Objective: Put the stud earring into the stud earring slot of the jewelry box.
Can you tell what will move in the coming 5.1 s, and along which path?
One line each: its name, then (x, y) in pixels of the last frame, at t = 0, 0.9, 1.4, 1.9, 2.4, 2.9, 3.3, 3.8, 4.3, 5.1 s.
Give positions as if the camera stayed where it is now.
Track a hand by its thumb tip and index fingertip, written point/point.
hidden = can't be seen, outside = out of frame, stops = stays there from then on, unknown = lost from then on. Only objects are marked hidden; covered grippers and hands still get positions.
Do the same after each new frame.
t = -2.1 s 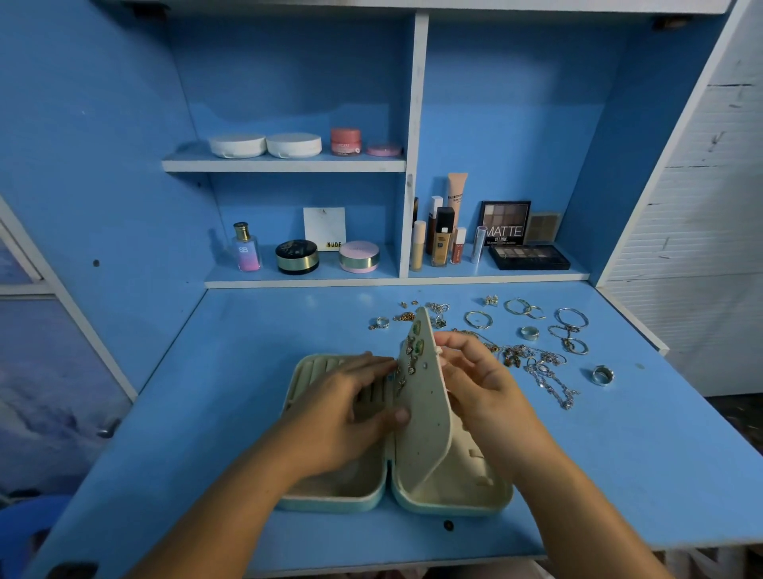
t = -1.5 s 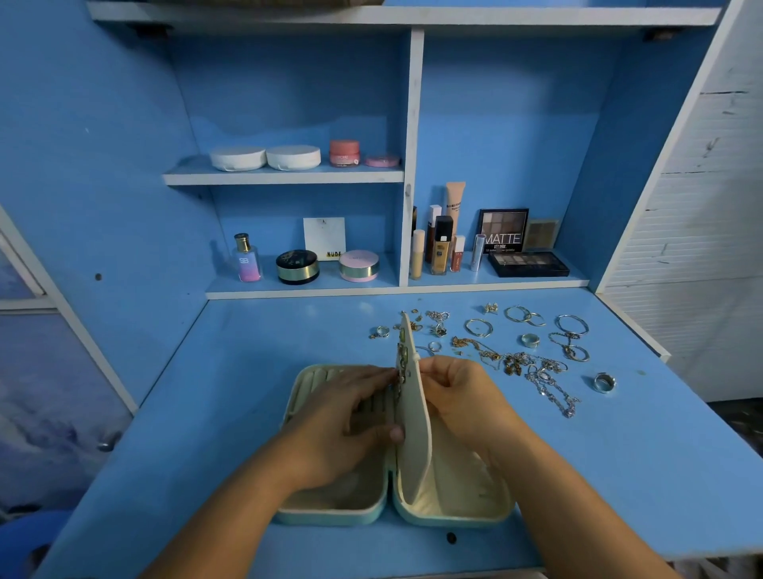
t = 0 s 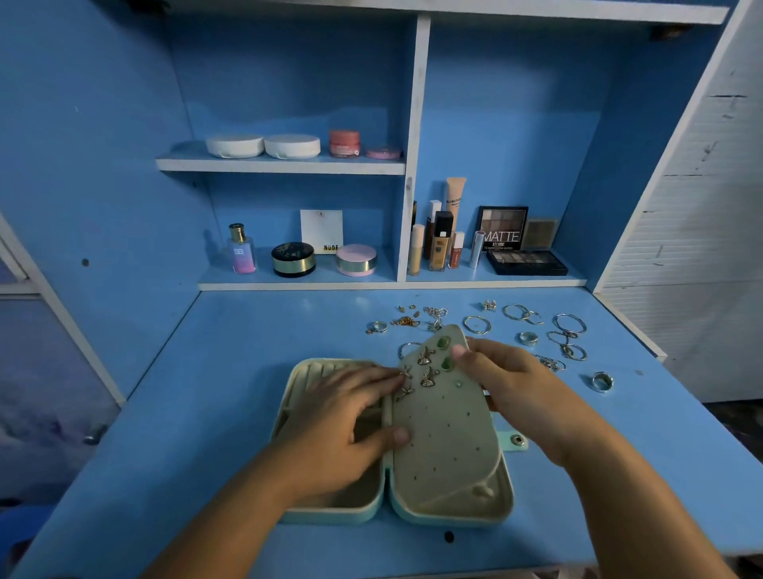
small gold oblong stud earring: hidden hidden hidden hidden hidden hidden hidden (417, 306) (429, 415) hidden
left hand: (415, 433)/(410, 366) (409, 420)/(405, 360) (414, 420)/(401, 362) (390, 413)/(376, 348) (386, 411)/(377, 349) (388, 409)/(377, 349) (387, 407)/(376, 349) (384, 406)/(374, 347) (412, 411)/(405, 376) (439, 404)/(443, 398)
right hand: (453, 340)/(435, 363) (474, 382)/(475, 409) (468, 382)/(467, 396) (465, 380)/(461, 371) (494, 333)/(483, 325) (455, 310)/(445, 305) (428, 301)/(422, 300) (422, 296)/(419, 303) (440, 401)/(431, 386) (454, 340)/(459, 340)

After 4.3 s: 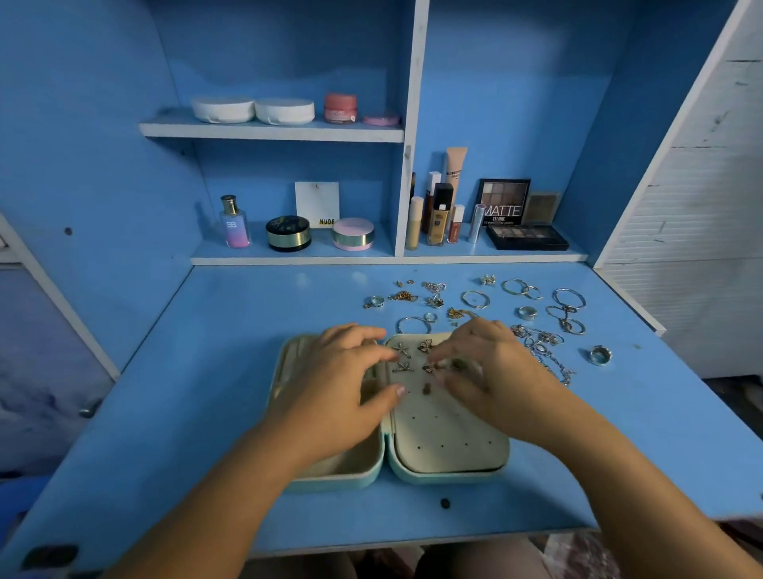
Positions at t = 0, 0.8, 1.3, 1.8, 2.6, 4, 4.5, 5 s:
cream perforated earring panel of the jewelry box: (446, 406) (446, 406) (446, 406) (446, 406) (446, 403) (446, 381) (401, 368) (391, 368)
small gold oblong stud earring: (427, 388) hidden hidden (400, 356) (433, 374) (430, 378) hidden hidden
tiny earring back: hidden hidden hidden hidden hidden hidden (423, 326) (446, 396)
left hand: (410, 384)/(402, 349) (436, 376)/(440, 371) (418, 363)/(418, 364) (396, 357)/(393, 359) (425, 377)/(436, 369) (461, 452)/(429, 367) (411, 445)/(403, 372) (397, 447)/(396, 377)
right hand: (438, 374)/(428, 359) (452, 315)/(457, 315) (467, 311)/(468, 314) (465, 325)/(463, 335) (464, 331)/(465, 343) (476, 302)/(471, 314) (434, 322)/(429, 330) (460, 380)/(445, 377)

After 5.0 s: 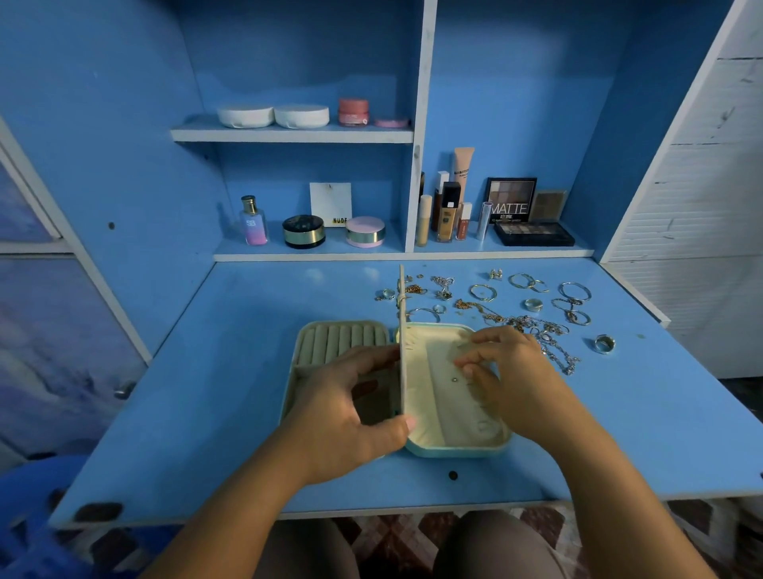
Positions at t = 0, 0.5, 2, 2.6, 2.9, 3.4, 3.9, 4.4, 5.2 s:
right hand: (467, 364)/(453, 362) (453, 365)/(449, 363) (453, 380)/(457, 381) (448, 361)/(449, 372) (417, 350)/(412, 359) (417, 348)/(410, 359) (417, 346)/(406, 361) (417, 346)/(411, 351) (419, 344)/(408, 353)

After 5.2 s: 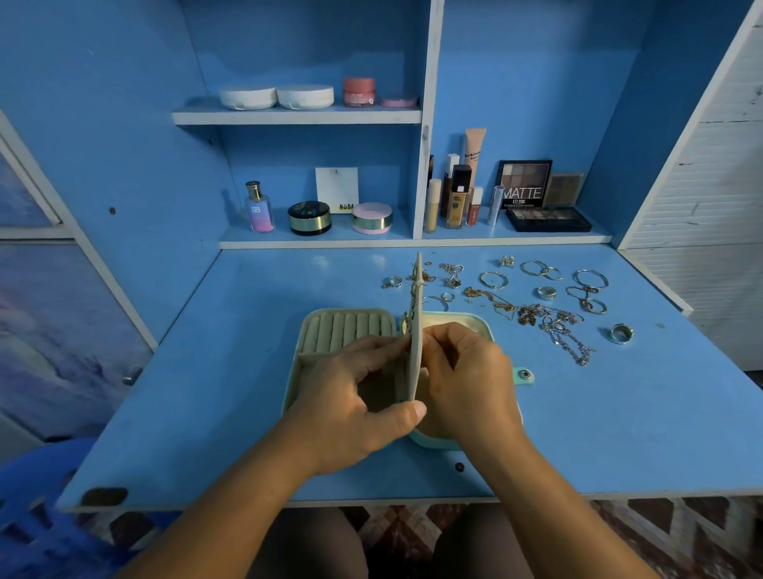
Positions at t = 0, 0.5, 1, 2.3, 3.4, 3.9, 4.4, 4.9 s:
right hand: (425, 333)/(414, 341) (426, 341)/(423, 344) (425, 335)/(422, 350) (424, 339)/(421, 345) (425, 333)/(415, 354) (420, 348)/(419, 345) (426, 343)/(424, 349) (425, 342)/(423, 349)

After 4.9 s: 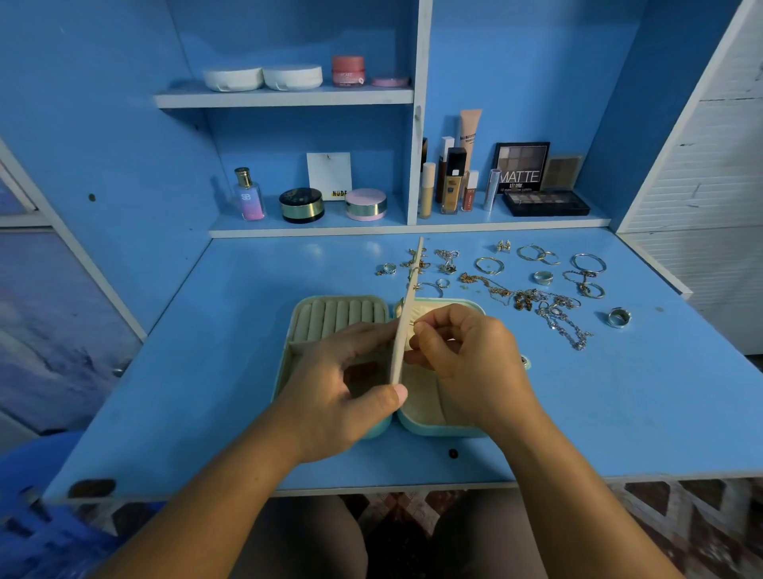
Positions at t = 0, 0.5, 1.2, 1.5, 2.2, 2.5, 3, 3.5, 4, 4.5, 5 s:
cream perforated earring panel of the jewelry box: (407, 318) (409, 317) (409, 318) (409, 318) (415, 319) (428, 325) (453, 357) (455, 364) stops
small gold stud earring: hidden hidden hidden hidden hidden hidden hidden hidden (382, 267) (405, 322) (417, 349)
left hand: (402, 384)/(416, 330) (403, 382)/(423, 329) (403, 381)/(419, 333) (402, 382)/(416, 329) (409, 386)/(415, 327) (430, 394)/(422, 317) (440, 359)/(420, 299) (378, 273)/(374, 261) (376, 261)/(376, 266) (407, 327)/(408, 323) (416, 342)/(427, 339)
right hand: (418, 328)/(415, 335) (416, 325)/(409, 336) (416, 323)/(410, 340) (415, 330)/(414, 336) (416, 327)/(408, 336) (440, 320)/(424, 331) (482, 343)/(475, 338) (479, 359)/(486, 325) (487, 344)/(491, 326) (478, 287)/(474, 284) (479, 283)/(473, 283)

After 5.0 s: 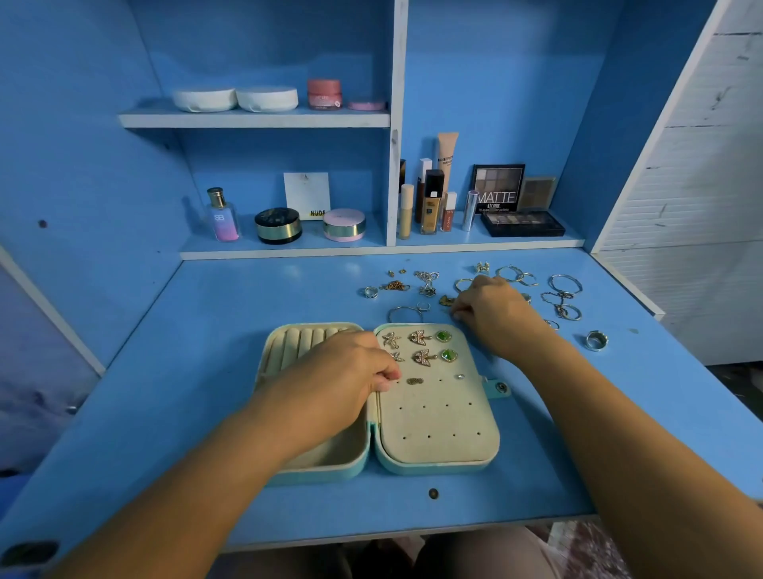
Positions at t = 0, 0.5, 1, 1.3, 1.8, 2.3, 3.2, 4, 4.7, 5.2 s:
cream perforated earring panel of the jewelry box: (435, 394) (435, 394) (435, 394) (444, 386) (446, 386) (443, 375) (375, 356) (375, 355) stops
small gold stud earring: (396, 380) (396, 382) (400, 393) (444, 398) (463, 384) (469, 382) hidden hidden hidden hidden
left hand: (394, 373)/(406, 369) (397, 375)/(404, 382) (406, 382)/(404, 390) (446, 384)/(444, 395) (461, 371)/(456, 393) (471, 412)/(468, 378) (395, 413)/(380, 350) stops
right hand: (459, 306)/(453, 306) (460, 302)/(460, 301) (449, 315)/(448, 326) (461, 297)/(457, 312) (482, 313)/(471, 321) (487, 312)/(477, 318) (445, 366)/(427, 360) (426, 367)/(428, 366) (395, 343)/(386, 353) (423, 350)/(422, 358)

